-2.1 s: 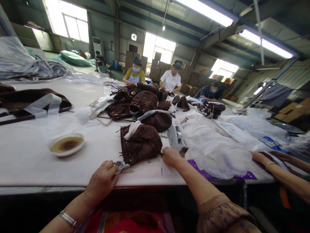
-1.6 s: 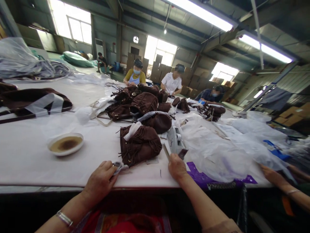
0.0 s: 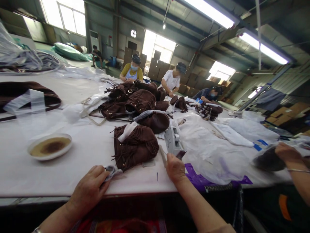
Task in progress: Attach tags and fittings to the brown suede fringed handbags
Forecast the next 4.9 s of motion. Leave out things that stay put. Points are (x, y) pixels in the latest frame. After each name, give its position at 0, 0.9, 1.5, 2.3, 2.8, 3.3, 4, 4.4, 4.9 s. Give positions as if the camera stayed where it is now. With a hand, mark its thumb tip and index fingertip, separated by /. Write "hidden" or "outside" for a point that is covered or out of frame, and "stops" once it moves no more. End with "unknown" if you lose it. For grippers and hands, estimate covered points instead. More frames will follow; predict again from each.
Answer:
right hand: (169, 160)/(168, 160) (169, 163)/(166, 165) (167, 164)/(165, 165) (164, 162)/(165, 167) (163, 163)/(164, 164) (164, 163)/(166, 167) (164, 163)/(165, 168) (164, 162)/(164, 166) (165, 160)/(165, 160)

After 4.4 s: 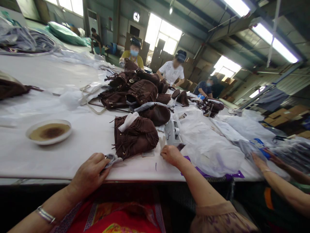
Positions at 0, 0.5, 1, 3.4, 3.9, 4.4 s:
beige tape strip: (162, 144) (162, 143) (161, 140) hidden (162, 124) (145, 148)
right hand: (163, 154)/(163, 157) (164, 151)/(164, 152) (163, 147)/(160, 148) unknown

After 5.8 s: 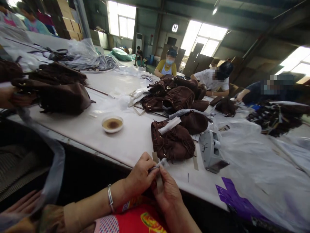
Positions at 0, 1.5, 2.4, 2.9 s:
plastic-wrapped strap buckle: (159, 166) (156, 167) (151, 171) (153, 172)
beige tape strip: (158, 177) (155, 181) (153, 165) hidden
left hand: (158, 168)/(158, 173) (153, 170)/(151, 173) (154, 176)/(152, 179) (154, 175)/(152, 181)
right hand: (160, 166)/(160, 167) (158, 184)/(159, 171) (156, 168)/(156, 169) (156, 164)/(154, 168)

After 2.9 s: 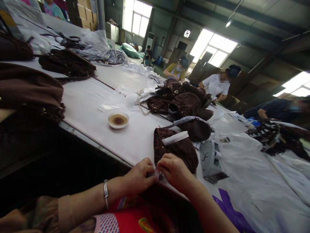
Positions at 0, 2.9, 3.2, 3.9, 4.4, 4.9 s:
plastic-wrapped strap buckle: (156, 174) (167, 177) (168, 177) (171, 179) (171, 180) (172, 184)
short tape piece: hidden (225, 170) (228, 175) (174, 184) hidden hidden
left hand: (157, 177)/(155, 182) (169, 178)/(164, 184) (169, 178)/(164, 183) (169, 180)/(169, 186) (166, 185)/(170, 188) (164, 191)/(171, 190)
right hand: (161, 167)/(158, 170) (229, 167)/(226, 168) (230, 176)/(225, 177) (178, 185)/(172, 188) (171, 183)/(172, 192) unknown

